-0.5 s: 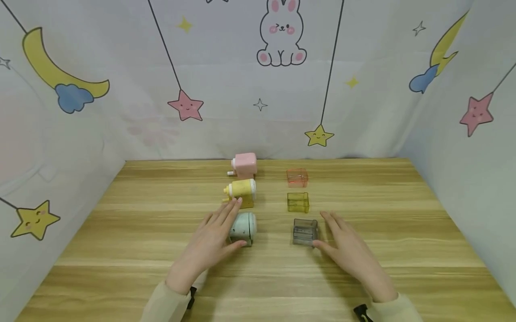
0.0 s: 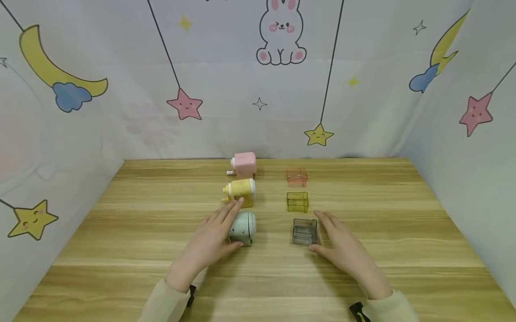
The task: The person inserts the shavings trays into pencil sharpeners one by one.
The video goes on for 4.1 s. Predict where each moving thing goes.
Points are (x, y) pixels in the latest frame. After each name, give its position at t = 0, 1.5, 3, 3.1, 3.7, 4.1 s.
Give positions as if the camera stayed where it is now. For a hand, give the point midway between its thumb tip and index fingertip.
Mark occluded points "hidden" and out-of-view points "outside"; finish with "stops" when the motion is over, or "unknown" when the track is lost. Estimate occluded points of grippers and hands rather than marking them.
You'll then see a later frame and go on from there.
mint green pencil sharpener: (241, 228) (241, 228) (253, 227) (255, 227) (259, 226) (262, 227)
gray transparent shavings tray: (305, 232) (303, 231) (301, 231) (300, 230) (295, 230) (293, 231)
left hand: (239, 221) (235, 225) (247, 225) (248, 224) (252, 224) (256, 224)
right hand: (306, 226) (298, 229) (296, 229) (296, 229) (291, 229) (289, 229)

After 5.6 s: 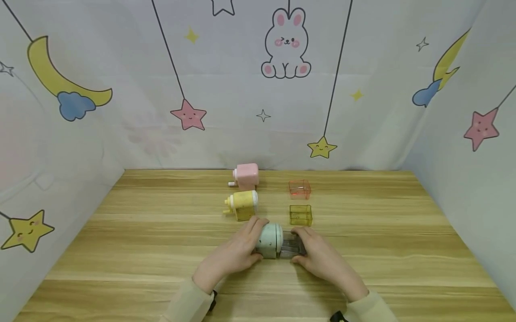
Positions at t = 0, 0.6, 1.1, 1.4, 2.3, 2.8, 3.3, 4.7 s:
right hand: (286, 243) (279, 242) (278, 242) (277, 242) (273, 241) (270, 241) (267, 243) (267, 245)

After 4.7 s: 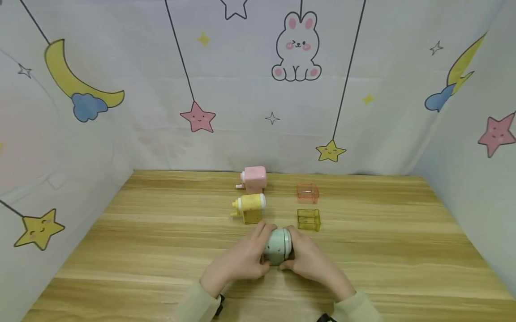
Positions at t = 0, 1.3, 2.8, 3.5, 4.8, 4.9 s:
left hand: (269, 244) (265, 238) (249, 209) (252, 206) stops
right hand: (275, 249) (290, 239) (299, 223) (301, 216) stops

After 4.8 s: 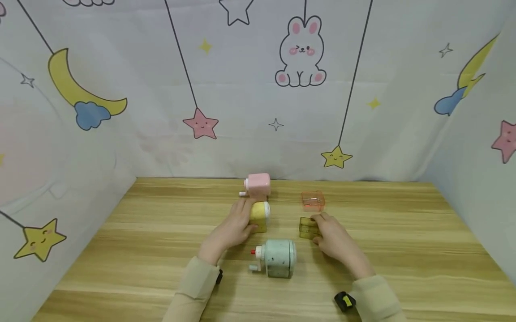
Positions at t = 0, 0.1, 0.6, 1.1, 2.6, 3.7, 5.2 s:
yellow pencil sharpener: (257, 215) (257, 214) (257, 215) (258, 215) (266, 218) stops
yellow transparent shavings tray: (310, 228) (308, 228) (303, 226) (300, 226) (292, 225) (288, 226) (285, 226)
left hand: (253, 212) (253, 211) (253, 212) (254, 212) (261, 213) stops
right hand: (307, 226) (305, 226) (300, 224) (298, 224) (289, 224) (286, 224) (277, 224)

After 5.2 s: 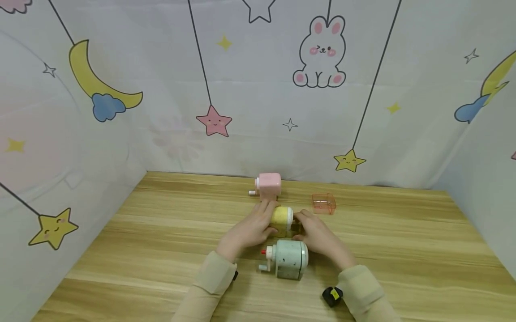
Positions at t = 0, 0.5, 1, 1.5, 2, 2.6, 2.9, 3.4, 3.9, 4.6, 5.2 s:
right hand: (287, 225) (286, 226) (285, 225) (284, 222) (283, 223) (282, 222) (281, 222) (281, 222) (279, 222) stops

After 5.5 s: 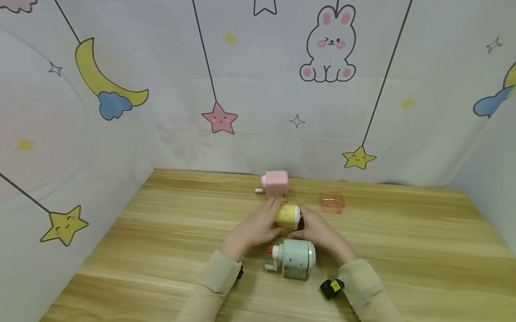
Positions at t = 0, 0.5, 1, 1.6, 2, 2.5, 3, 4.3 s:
pink transparent shavings tray: (332, 202) (332, 202) (332, 202) (332, 202) (332, 202) (332, 202) (330, 203) (320, 203)
left hand: (281, 214) (285, 212) (273, 195) (268, 187) (269, 177) (274, 178) (274, 180) (277, 182)
right hand: (284, 223) (288, 222) (301, 211) (311, 204) (314, 203) (322, 199) (322, 197) (315, 201)

